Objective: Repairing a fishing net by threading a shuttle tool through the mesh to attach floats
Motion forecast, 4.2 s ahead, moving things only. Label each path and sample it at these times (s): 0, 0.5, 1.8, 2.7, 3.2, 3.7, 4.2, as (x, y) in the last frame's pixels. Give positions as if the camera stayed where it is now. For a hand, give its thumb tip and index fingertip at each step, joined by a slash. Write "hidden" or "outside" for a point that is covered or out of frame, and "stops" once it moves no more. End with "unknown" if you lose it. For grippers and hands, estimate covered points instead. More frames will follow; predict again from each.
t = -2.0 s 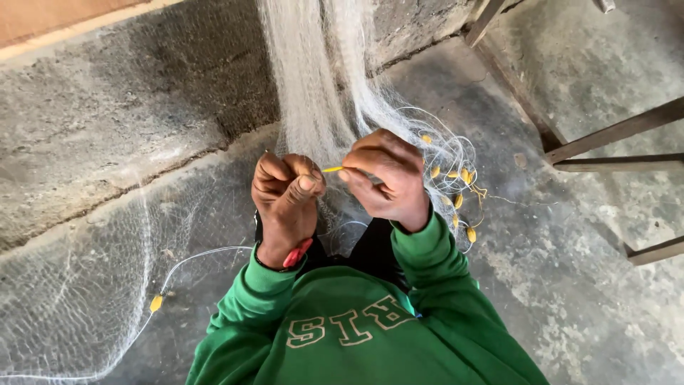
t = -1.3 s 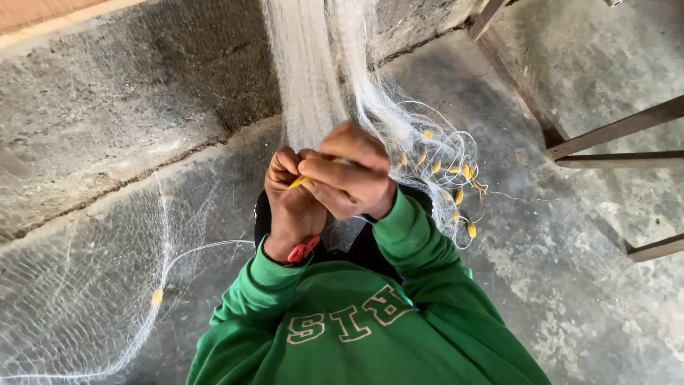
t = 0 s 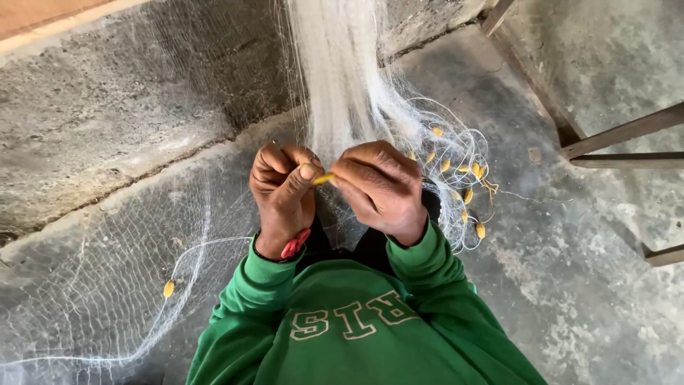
yellow netting shuttle: (326, 178) (351, 207) (318, 199) (311, 192) (322, 200) (607, 280) (359, 155)
small red-handled scissors: (296, 243) (286, 245) (274, 243) (279, 251) (290, 240) (290, 228) (300, 235)
white fishing net with yellow floats: (338, 107) (351, 104) (351, 110) (340, 112) (353, 103) (360, 108) (365, 99)
left hand: (310, 168)/(282, 179) (301, 169)/(278, 173) (285, 161)/(262, 162) (297, 174)/(276, 173) (315, 166)/(291, 163) (317, 156)/(285, 161) (307, 179)/(298, 159)
right hand: (335, 170)/(332, 176) (350, 207)/(345, 199) (315, 208)/(321, 204) (314, 191)/(318, 186) (315, 204)/(310, 212) (666, 317)/(655, 321) (363, 156)/(360, 150)

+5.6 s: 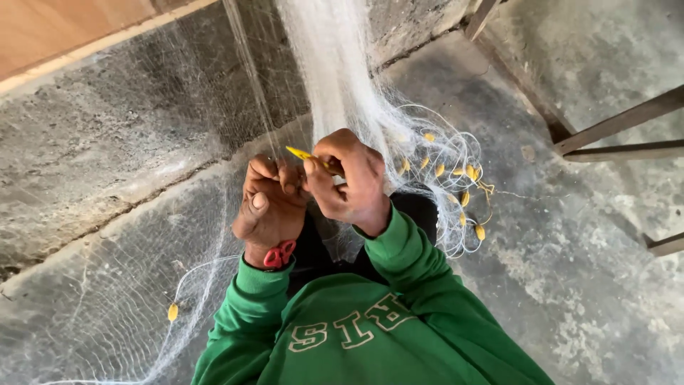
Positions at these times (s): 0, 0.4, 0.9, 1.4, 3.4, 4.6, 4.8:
yellow netting shuttle: (306, 156) (282, 163) (379, 178) (289, 183) (306, 240) (398, 166) (462, 248)
small red-handled scissors: (279, 253) (280, 253) (262, 241) (263, 245) (270, 237) (278, 239) (270, 235)
white fishing net with yellow floats: (342, 102) (337, 95) (337, 118) (336, 120) (339, 123) (345, 118) (343, 118)
left hand: (262, 198)/(269, 176) (270, 192)/(277, 173) (283, 181)/(255, 166) (274, 197)/(256, 163) (234, 171)/(279, 165) (270, 147)/(295, 166) (263, 151)/(283, 167)
right hand: (310, 158)/(316, 152) (280, 168)/(267, 145) (376, 185)/(368, 174) (299, 184)/(287, 180) (332, 236)/(310, 235) (393, 154)/(413, 168) (487, 245)/(474, 257)

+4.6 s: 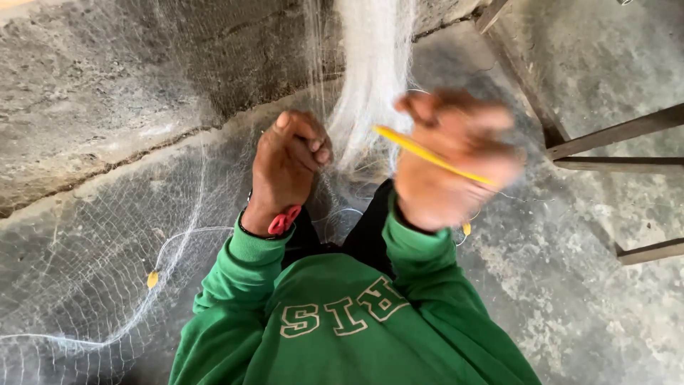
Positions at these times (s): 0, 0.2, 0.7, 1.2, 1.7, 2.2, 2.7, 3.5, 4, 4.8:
yellow netting shuttle: (433, 156) (490, 250) (362, 180) (362, 164) (357, 157) (331, 161) (321, 163) (333, 312) (311, 161) (296, 166)
small red-handled scissors: (283, 220) (274, 214) (273, 225) (261, 229) (266, 224) (278, 231) (279, 232) (283, 214) (275, 223) (287, 227)
white fishing net with yellow floats: (369, 96) (365, 96) (363, 100) (357, 99) (356, 97) (363, 100) (369, 99) (363, 98) (354, 94) (359, 91)
left hand: (285, 119)/(308, 143) (275, 123)/(293, 143) (257, 141)/(285, 144) (228, 150)/(251, 146) (216, 164)/(242, 146) (246, 191)/(257, 166) (260, 189)/(268, 162) (305, 156)/(282, 149) (276, 147)/(290, 151) (289, 145)/(298, 159)
right hand: (428, 142)/(453, 160) (520, 249)/(502, 260) (366, 195)/(353, 200) (365, 169)/(357, 170) (362, 163)/(354, 163) (346, 163)/(335, 161) (330, 160)/(329, 150) (338, 301)/(329, 292) (319, 172)/(316, 174) (300, 160)/(291, 155)

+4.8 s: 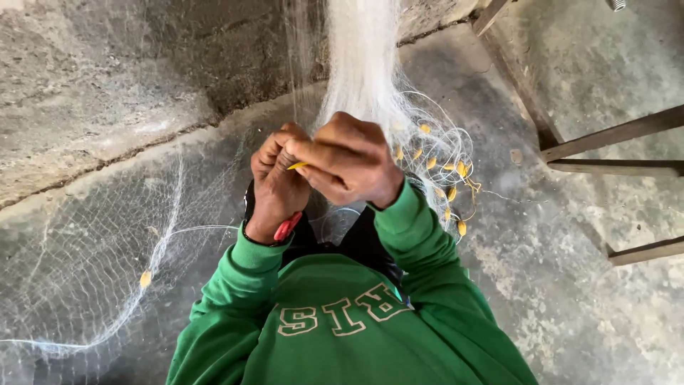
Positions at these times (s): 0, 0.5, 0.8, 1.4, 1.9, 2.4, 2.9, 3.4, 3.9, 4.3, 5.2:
yellow netting shuttle: (299, 165) (367, 309) (335, 279) (319, 141) (319, 138) (335, 137) (404, 249) (372, 150) (364, 156) (389, 165) (270, 142)
small red-handled scissors: (287, 227) (286, 217) (286, 216) (283, 223) (287, 221) (314, 210) (322, 198) (324, 204) (321, 206) (321, 208) (307, 215)
white fishing net with yellow floats: (361, 91) (353, 97) (351, 97) (332, 92) (342, 85) (342, 82) (365, 82) (389, 92) (392, 97) (395, 88) (405, 95)
left hand: (291, 144)/(299, 158) (309, 151)/(284, 149) (307, 157)/(282, 146) (285, 142)/(295, 157) (287, 139)/(295, 157) (334, 126)/(338, 144) (353, 145)/(345, 133) (330, 164)/(325, 140) (331, 161)/(335, 160) (344, 148)/(348, 144) (270, 146)/(308, 160)
right hand: (304, 159)/(294, 155) (369, 303)/(358, 292) (324, 289)/(325, 281) (327, 136)/(334, 150) (330, 132)/(338, 152) (334, 130)/(330, 126) (393, 252)/(389, 254) (377, 154)/(372, 149) (370, 150)/(363, 156) (387, 169)/(394, 175) (314, 186)/(314, 172)

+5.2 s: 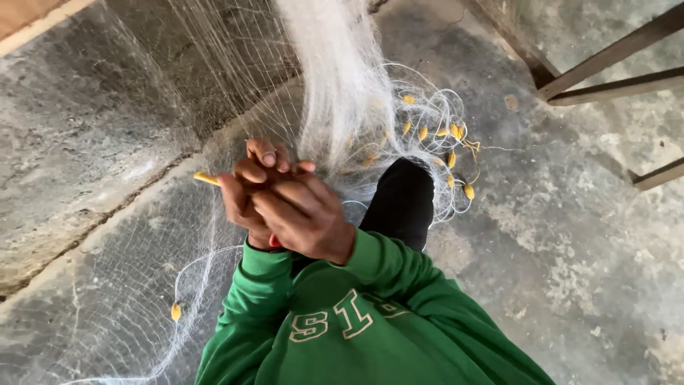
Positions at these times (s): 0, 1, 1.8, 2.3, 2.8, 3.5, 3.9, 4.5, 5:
yellow netting shuttle: (213, 180) (221, 180) (216, 177) (217, 184) (219, 183) (217, 183) (214, 179) (214, 193) (233, 216)
small red-handled scissors: (275, 241) (273, 227) (317, 189) (298, 205) (315, 219) (309, 184) (317, 154) (322, 159) (274, 223)
white fishing net with yellow floats: (344, 91) (330, 84) (329, 91) (322, 86) (327, 96) (321, 99) (312, 101) (302, 103) (305, 106)
left hand: (218, 181)/(261, 185) (205, 169)/(243, 171) (205, 163)/(245, 170) (206, 171)/(245, 170) (206, 174)/(246, 167) (201, 171)/(237, 165) (227, 146)/(237, 151) (243, 153)/(246, 155) (256, 175)/(259, 170)
right hand: (271, 212)/(266, 198) (266, 239)/(271, 206) (331, 188)/(333, 181) (312, 215)/(322, 217) (308, 232)/(315, 238) (307, 185)/(297, 186) (310, 158)/(307, 155) (289, 155)/(291, 163) (252, 220)/(245, 216)

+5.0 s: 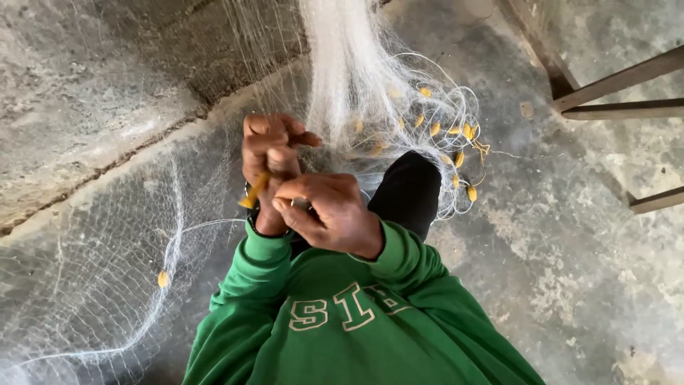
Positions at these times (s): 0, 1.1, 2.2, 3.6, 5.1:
yellow netting shuttle: (255, 191) (247, 165) (241, 170) (239, 155) (250, 161)
small red-handled scissors: (301, 204) (315, 142) (304, 137) (289, 215) (280, 219)
white fishing net with yellow floats: (346, 83) (343, 86) (338, 85) (343, 84) (363, 71)
left hand: (285, 150)/(287, 146) (260, 148)/(275, 151) (254, 153)/(270, 155) (218, 138)/(255, 132) (217, 139)/(242, 138)
right hand: (279, 198)/(272, 193) (315, 148)/(319, 148) (306, 144)/(308, 144) (301, 214)/(288, 209) (253, 235)/(245, 223)

